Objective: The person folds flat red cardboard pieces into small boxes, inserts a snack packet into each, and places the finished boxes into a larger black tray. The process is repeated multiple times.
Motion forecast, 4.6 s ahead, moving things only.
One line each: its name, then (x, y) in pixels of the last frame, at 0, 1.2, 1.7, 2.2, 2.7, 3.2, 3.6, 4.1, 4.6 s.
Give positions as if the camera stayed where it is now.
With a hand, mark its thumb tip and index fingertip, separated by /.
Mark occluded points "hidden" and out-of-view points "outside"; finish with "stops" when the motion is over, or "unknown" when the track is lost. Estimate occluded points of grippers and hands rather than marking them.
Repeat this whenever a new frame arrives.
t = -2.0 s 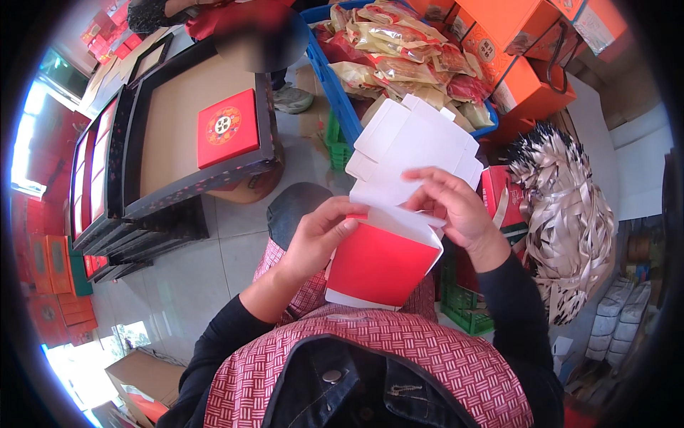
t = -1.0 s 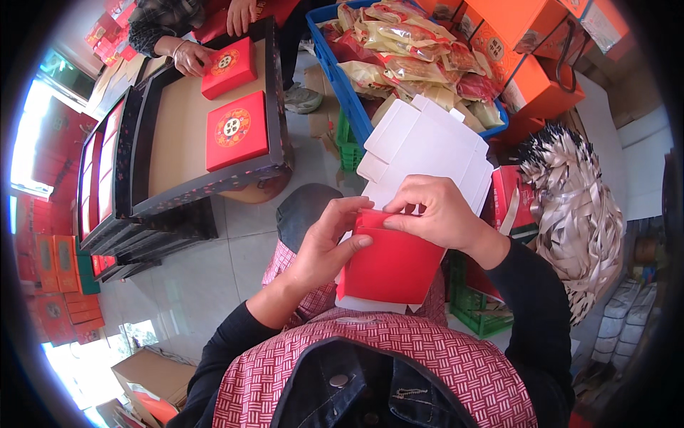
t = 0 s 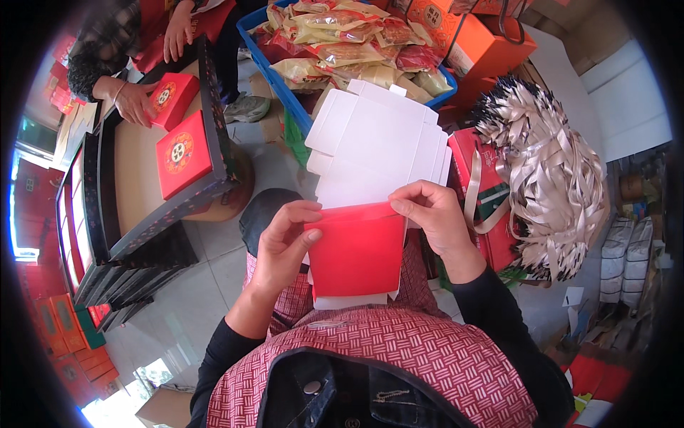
red cardboard gift box: (358, 251) (326, 245) (292, 256) (252, 263) (251, 249) (261, 235) (368, 255) (368, 262) (350, 268)
left hand: (319, 232)/(318, 219) (293, 223)/(287, 211) (268, 241)/(253, 193) (221, 258)/(204, 233) (218, 256)/(202, 235) (234, 257)/(210, 238) (318, 256)/(318, 220) (329, 236)/(340, 226) (312, 239)/(323, 228)
right hand: (395, 203)/(394, 200) (343, 252)/(358, 184) (310, 171)/(307, 152) (353, 51)/(355, 53) (335, 183)/(343, 191) (327, 245)/(340, 187) (408, 240)/(418, 200) (411, 237)/(402, 228) (383, 225)/(377, 221)

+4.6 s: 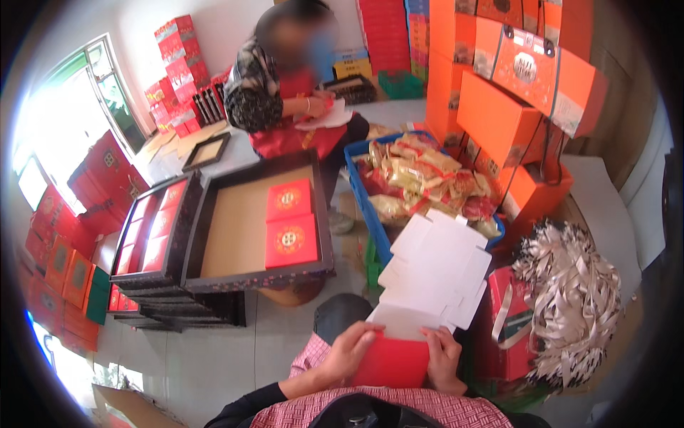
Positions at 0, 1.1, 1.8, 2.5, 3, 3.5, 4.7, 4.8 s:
red cardboard gift box: (391, 362) (385, 362) (383, 363) (386, 363) (385, 364) (385, 367) (378, 372) (379, 372)
left hand: (370, 333)/(379, 328) (360, 341)/(357, 331) (362, 347)/(357, 320) (361, 346)/(365, 334) (366, 348)/(364, 334) (382, 358)/(374, 339) (365, 365)/(371, 352) (368, 366)/(371, 347)
right hand: (426, 334)/(422, 331) (395, 344)/(378, 331) (386, 337)/(378, 330) (419, 338)/(418, 329) (419, 347)/(423, 340) (418, 351)/(422, 346) (424, 353)/(416, 354) (423, 354)/(415, 353)

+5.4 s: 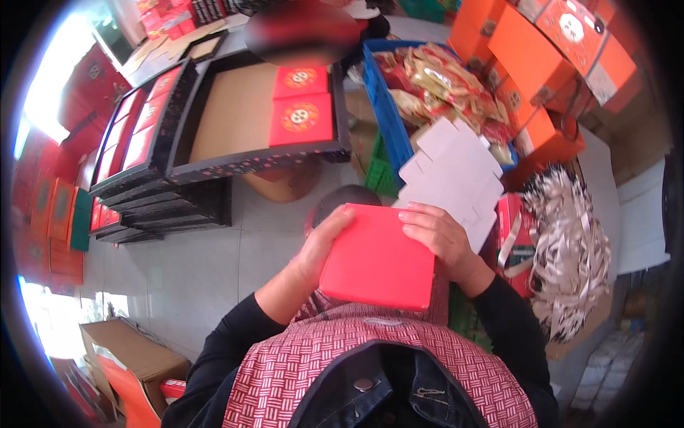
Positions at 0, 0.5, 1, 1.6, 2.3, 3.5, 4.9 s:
red cardboard gift box: (378, 257) (365, 187) (274, 76) (302, 52) (246, 77) (267, 70) (276, 67)
red cardboard gift box: (300, 80) (300, 80) (300, 80) (300, 80) (300, 80) (300, 101) (302, 96)
left hand: (343, 204)/(361, 203) (328, 189)/(333, 180) (252, 81)/(262, 82) (289, 52)/(285, 52) (234, 77)/(234, 78) (269, 92)/(259, 67) (275, 89)/(267, 64)
right hand: (412, 244)/(404, 221) (380, 209)/(375, 197) (420, 181)/(415, 170) (433, 182)/(426, 174) (425, 182)/(419, 172) (301, 85)/(301, 75) (301, 99)/(293, 82)

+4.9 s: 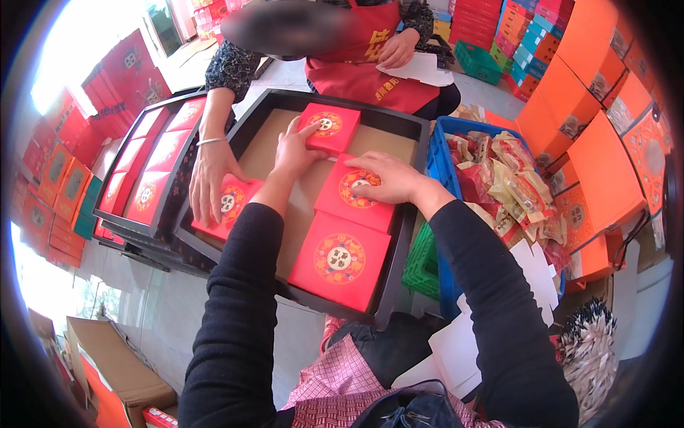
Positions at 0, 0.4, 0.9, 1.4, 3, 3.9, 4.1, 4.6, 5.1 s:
red cardboard gift box: (328, 128) (330, 130) (334, 132) (340, 132) (403, 156) (403, 156) (403, 156) hidden hidden
red cardboard gift box: (470, 332) (470, 332) (470, 332) (470, 332) (476, 328) (460, 383) (440, 380) (416, 391) (408, 393)
red cardboard gift box: (359, 192) (359, 194) (359, 200) (374, 195) stops
left hand: (322, 158)/(318, 123) (334, 148)/(319, 124) (336, 163)/(329, 125) (331, 125)/(311, 114) (387, 360)/(395, 344) outside (431, 411)/(432, 396) (408, 399)/(406, 382) (407, 399)/(404, 385)
right hand: (356, 193)/(349, 163) (347, 181)/(354, 154) (344, 182)/(350, 165) (407, 181)/(432, 164) (447, 374)/(458, 375) (475, 363)/(457, 359) (501, 344)/(474, 342) (444, 384)/(435, 368) (439, 390)/(432, 372)

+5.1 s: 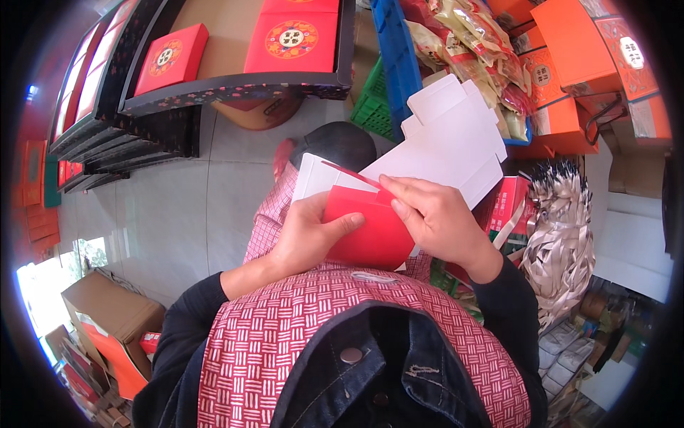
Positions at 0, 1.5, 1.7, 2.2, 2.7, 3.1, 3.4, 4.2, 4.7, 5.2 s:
red cardboard gift box: (366, 221) (355, 224) (356, 222) (356, 218) (350, 219) (351, 220) (353, 218) (387, 180) (371, 212) (375, 216)
left hand: (361, 218)/(357, 203) (355, 230)/(346, 206) (355, 228)/(345, 203) (354, 215)/(357, 202) (347, 209)/(352, 198) (347, 209)/(352, 199) (347, 206)/(351, 197) (341, 147)/(316, 98) (334, 159)/(356, 151) (346, 164)/(356, 163)
right hand: (397, 202)/(384, 178) (386, 210)/(377, 183) (389, 213)/(380, 185) (388, 209)/(378, 182) (387, 214)/(370, 189) (397, 225)/(373, 206) (396, 225)/(370, 210) (411, 184)/(408, 149) (425, 172)/(412, 165) (430, 161)/(424, 156)

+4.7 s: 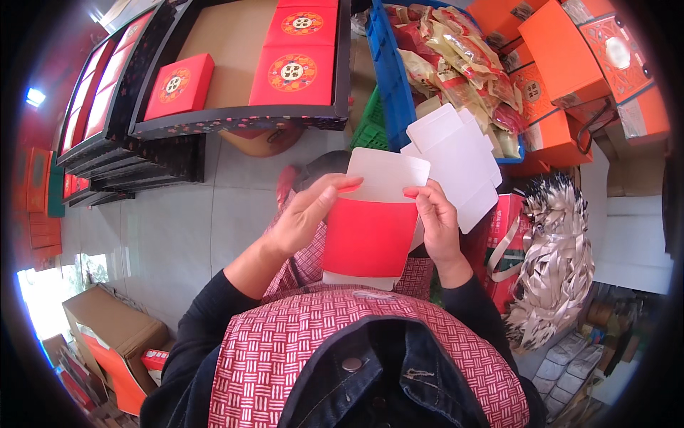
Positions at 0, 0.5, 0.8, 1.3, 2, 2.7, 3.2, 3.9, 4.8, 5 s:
red cardboard gift box: (369, 235) (372, 239) (375, 238) (372, 239) (374, 236) (362, 239) (360, 235) (310, 179) (329, 206) (317, 201)
red and gold snack packet: hidden hidden hidden hidden hidden hidden hidden (475, 94) (412, 237) (413, 232)
left hand: (334, 187)/(354, 178) (345, 191)/(355, 189) (349, 200)/(351, 186) (350, 219)/(348, 182) (341, 211)/(344, 196) (345, 212)/(342, 201) (339, 208)/(336, 201) (281, 168)/(286, 136) (291, 193)/(307, 183) (276, 195)/(291, 180)
right hand: (419, 196)/(407, 190) (423, 186)/(417, 181) (391, 203)/(383, 193) (388, 202)/(380, 187) (421, 201)/(417, 191) (403, 226)/(409, 213) (398, 227)/(403, 207) (464, 101)/(469, 94) (433, 240)/(426, 217) (440, 223)/(437, 203)

